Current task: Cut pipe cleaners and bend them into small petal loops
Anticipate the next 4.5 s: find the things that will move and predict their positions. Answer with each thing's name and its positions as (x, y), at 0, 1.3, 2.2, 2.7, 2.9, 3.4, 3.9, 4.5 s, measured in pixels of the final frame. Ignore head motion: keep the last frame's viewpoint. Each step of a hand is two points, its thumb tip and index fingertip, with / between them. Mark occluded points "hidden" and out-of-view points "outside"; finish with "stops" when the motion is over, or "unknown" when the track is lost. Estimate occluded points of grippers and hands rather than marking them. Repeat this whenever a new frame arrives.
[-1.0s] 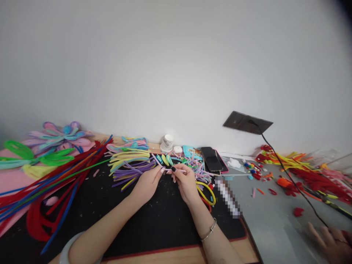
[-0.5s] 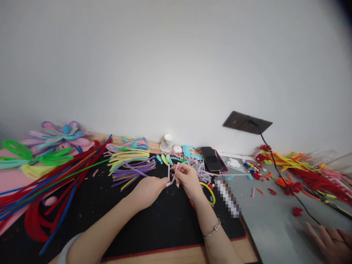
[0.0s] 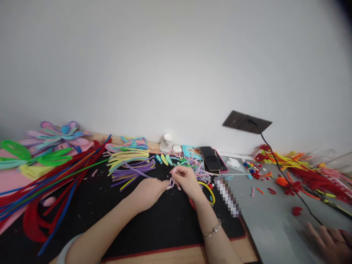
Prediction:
pink and purple pipe cleaner petal: (171, 184) (169, 184) (170, 175) (168, 173) (169, 173) (170, 175) (167, 170) (171, 178)
left hand: (168, 185)/(167, 190) (173, 181)/(174, 191) (169, 173)/(165, 184) (168, 174)/(162, 183) (168, 175)/(162, 184) (167, 175)/(164, 186) (166, 170)/(162, 180) (169, 180)/(161, 185)
right hand: (172, 174)/(171, 176) (176, 167)/(178, 170) (178, 165)/(178, 166) (172, 173)/(170, 170) (170, 174)/(167, 172) (171, 172)/(172, 175) (182, 164)/(174, 165) (167, 180)/(169, 180)

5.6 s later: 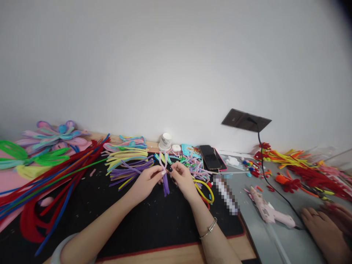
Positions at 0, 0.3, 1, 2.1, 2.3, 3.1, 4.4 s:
left hand: (165, 172)/(167, 176) (163, 168)/(164, 169) (163, 169)/(165, 170) (160, 166)/(167, 166) (163, 170)/(167, 170) (164, 171)/(162, 174) (165, 172)/(163, 176)
right hand: (169, 169)/(171, 173) (168, 173)/(168, 175) (165, 175)/(165, 178) (168, 173)/(166, 177) (168, 173)/(167, 177) (166, 176)/(167, 174) (167, 170)/(168, 177)

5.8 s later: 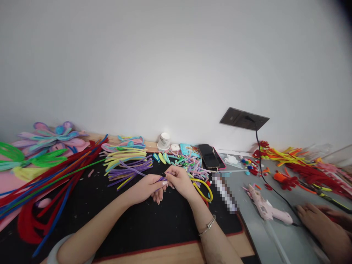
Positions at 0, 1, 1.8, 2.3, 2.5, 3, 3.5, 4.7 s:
pink and purple pipe cleaner petal: (164, 180) (163, 186) (164, 185) (158, 193) (166, 180) (166, 181) (158, 195) (163, 186)
left hand: (169, 181)/(165, 190) (169, 183)/(166, 196) (164, 185)/(162, 194) (168, 179)/(165, 194) (166, 182)/(161, 193) (163, 185)/(160, 190) (169, 184)/(164, 197) (168, 181)/(166, 194)
right hand: (164, 174)/(166, 177) (166, 173)/(167, 175) (166, 176)/(171, 184) (167, 172)/(174, 182) (169, 169)/(174, 181) (167, 178)/(172, 184) (166, 175)/(173, 185) (166, 174)/(171, 183)

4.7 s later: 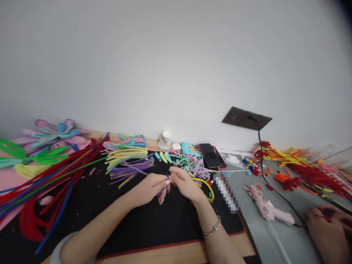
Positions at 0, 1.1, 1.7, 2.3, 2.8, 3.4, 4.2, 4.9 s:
pink and purple pipe cleaner petal: (164, 185) (161, 172) (163, 173) (165, 179) (165, 183) (164, 181) (170, 171) (168, 173)
scissors with red and yellow handles: (200, 186) (198, 189) (192, 191) (186, 194) (190, 193) (194, 192) (198, 187) (198, 187)
left hand: (170, 180)/(168, 193) (165, 170)/(164, 173) (166, 168)/(166, 175) (171, 175)/(168, 183) (171, 178)/(170, 187) (170, 175)/(173, 180) (168, 171)/(168, 171) (168, 175)/(168, 180)
right hand: (168, 173)/(173, 182) (203, 200)/(204, 199) (189, 200)/(193, 203) (183, 200)/(192, 209) unknown

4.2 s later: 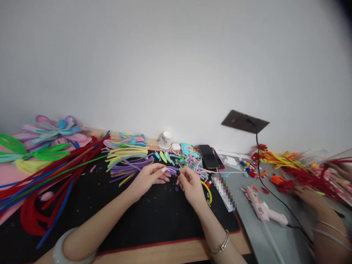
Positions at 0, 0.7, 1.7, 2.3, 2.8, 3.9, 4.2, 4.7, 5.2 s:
pink and purple pipe cleaner petal: (171, 171) (169, 173) (170, 175) (169, 176) (169, 179) (169, 182) (169, 185) (171, 185) (173, 181)
left hand: (168, 170)/(168, 171) (169, 174)/(168, 180) (169, 177)/(167, 182) (169, 175)/(169, 181) (168, 177)/(166, 183) (170, 175)/(166, 185) (170, 174)/(167, 186) (173, 178)/(167, 188) (172, 177)/(171, 187)
right hand: (179, 174)/(179, 179) (175, 174)/(174, 178) (173, 177)/(171, 179) (173, 176)/(172, 179) (174, 179)/(172, 183) (172, 178)/(173, 187) (171, 176)/(173, 186) (175, 175)/(176, 185) (178, 174)/(179, 184)

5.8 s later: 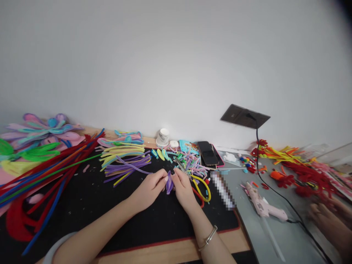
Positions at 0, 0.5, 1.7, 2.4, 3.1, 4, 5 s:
pink and purple pipe cleaner petal: (169, 183) (171, 184) (168, 179) (168, 180) (174, 160) hidden hidden
purple pipe cleaner: (131, 166) (131, 166) (131, 166) (131, 166) (131, 166) (131, 156) (135, 149)
left hand: (169, 177)/(166, 187) (174, 186)/(169, 193) (171, 178)/(165, 193) (169, 178)/(166, 184) (169, 180)/(166, 185) (164, 188)/(166, 195) unknown
right hand: (172, 173)/(175, 182) (173, 171)/(175, 180) (174, 174)/(174, 179) (173, 174)/(172, 178) (177, 153)/(176, 156) (139, 158)/(136, 159) (144, 155)/(139, 156)

